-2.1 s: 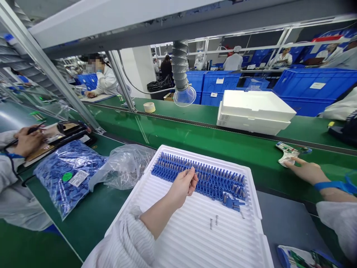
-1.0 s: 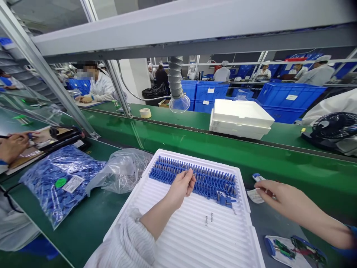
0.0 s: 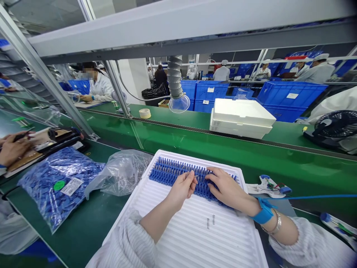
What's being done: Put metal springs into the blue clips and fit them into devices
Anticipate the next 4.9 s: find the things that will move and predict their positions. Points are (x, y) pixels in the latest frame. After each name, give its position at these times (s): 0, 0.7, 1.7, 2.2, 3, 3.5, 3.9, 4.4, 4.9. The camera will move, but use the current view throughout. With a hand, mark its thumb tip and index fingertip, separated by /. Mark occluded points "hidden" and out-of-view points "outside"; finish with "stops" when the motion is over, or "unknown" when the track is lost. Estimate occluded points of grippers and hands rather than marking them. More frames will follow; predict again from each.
white device shell with circuit board and wires: (267, 188) (267, 188) (269, 221) (265, 228) stops
handful of small metal springs: (192, 182) (192, 182) (194, 186) (209, 202) (201, 191) hidden hidden hidden hidden
left hand: (195, 169)/(195, 181) (195, 169)/(195, 181) (199, 173)/(199, 186) (216, 191)/(212, 204) (203, 180)/(205, 196) (213, 223)/(212, 218) (211, 232)/(210, 222) (208, 230)/(208, 220) (206, 225)/(206, 219)
right hand: (211, 184)/(205, 179) (211, 185)/(204, 182) (272, 218)/(257, 213) (218, 201)/(217, 204) (212, 181)/(209, 184) (211, 182)/(205, 184) (222, 217)/(209, 216) (226, 212)/(217, 216) (213, 183)/(208, 185)

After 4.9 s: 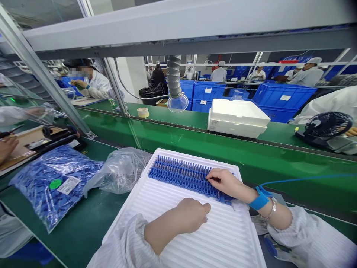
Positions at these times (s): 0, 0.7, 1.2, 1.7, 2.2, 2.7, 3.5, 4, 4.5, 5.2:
handful of small metal springs: hidden (207, 190) (201, 183) (201, 182) (207, 188) stops
left hand: (206, 221)/(205, 214) (209, 189)/(209, 193) (203, 176)/(206, 183) (203, 175)/(205, 179) (212, 183)/(216, 185) (209, 186)/(209, 193) (210, 184)/(210, 190) (212, 186)/(211, 192) (211, 186)/(211, 192) (214, 187)/(213, 191)
right hand: (211, 180)/(207, 182) (211, 189)/(212, 193) (214, 176)/(215, 178) (211, 179)/(211, 180) (206, 189)/(205, 194) (212, 183)/(211, 185) (220, 179)/(215, 183) (218, 181)/(214, 184) (218, 181)/(217, 186) (214, 179)/(213, 182)

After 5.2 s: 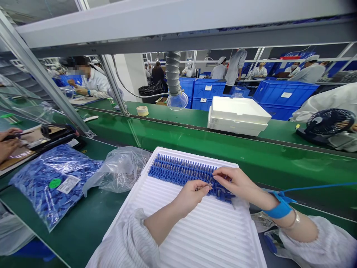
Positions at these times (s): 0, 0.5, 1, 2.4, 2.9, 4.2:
right hand: (214, 177)/(213, 180) (218, 179)/(216, 183) (215, 179)/(213, 183) (221, 180)/(215, 182) (218, 178)/(214, 181) (218, 182)/(217, 185)

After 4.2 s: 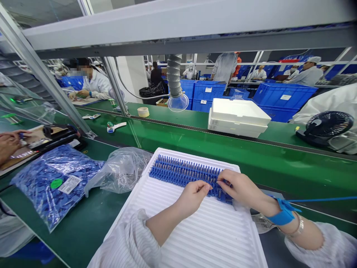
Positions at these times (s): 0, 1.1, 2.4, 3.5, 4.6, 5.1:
handful of small metal springs: (208, 186) (212, 191) (209, 189) (208, 191) (204, 184) (149, 162)
left hand: (212, 184)/(212, 191) (214, 186)/(215, 197) (209, 180)/(209, 197) (211, 180)/(210, 197) (206, 178)/(206, 190) (149, 155)/(150, 169)
right hand: (218, 183)/(218, 186) (215, 186)/(213, 194) (215, 188)/(213, 190) (228, 183)/(222, 185) (215, 178)/(212, 179) (155, 164)/(152, 167)

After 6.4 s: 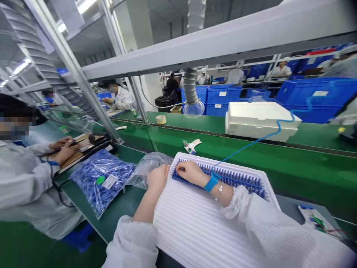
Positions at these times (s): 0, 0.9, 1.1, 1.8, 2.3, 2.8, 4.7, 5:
white thermometer housing with blue display: hidden hidden hidden hidden hidden hidden (278, 207) (289, 218)
left hand: (170, 167)/(165, 172) (171, 164)/(170, 170) (170, 163)/(170, 170) (171, 166)/(170, 169) (175, 179)/(171, 181) (176, 183)/(172, 183) unknown
right hand: (176, 170)/(178, 171) (170, 165)/(170, 166) (172, 166)/(175, 168) (172, 170)/(175, 172) (175, 173)/(179, 175) (176, 174)/(178, 175) (310, 241)/(297, 207) unknown

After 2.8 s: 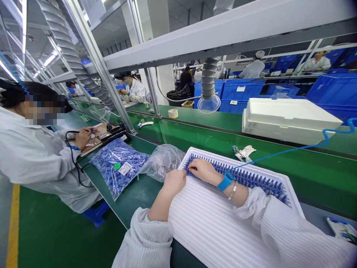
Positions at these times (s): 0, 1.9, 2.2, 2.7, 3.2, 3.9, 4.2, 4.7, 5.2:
white thermometer housing with blue display: hidden (305, 216) (318, 230) outside outside outside outside outside outside
right hand: (188, 169)/(190, 169) (342, 259)/(329, 220) unknown

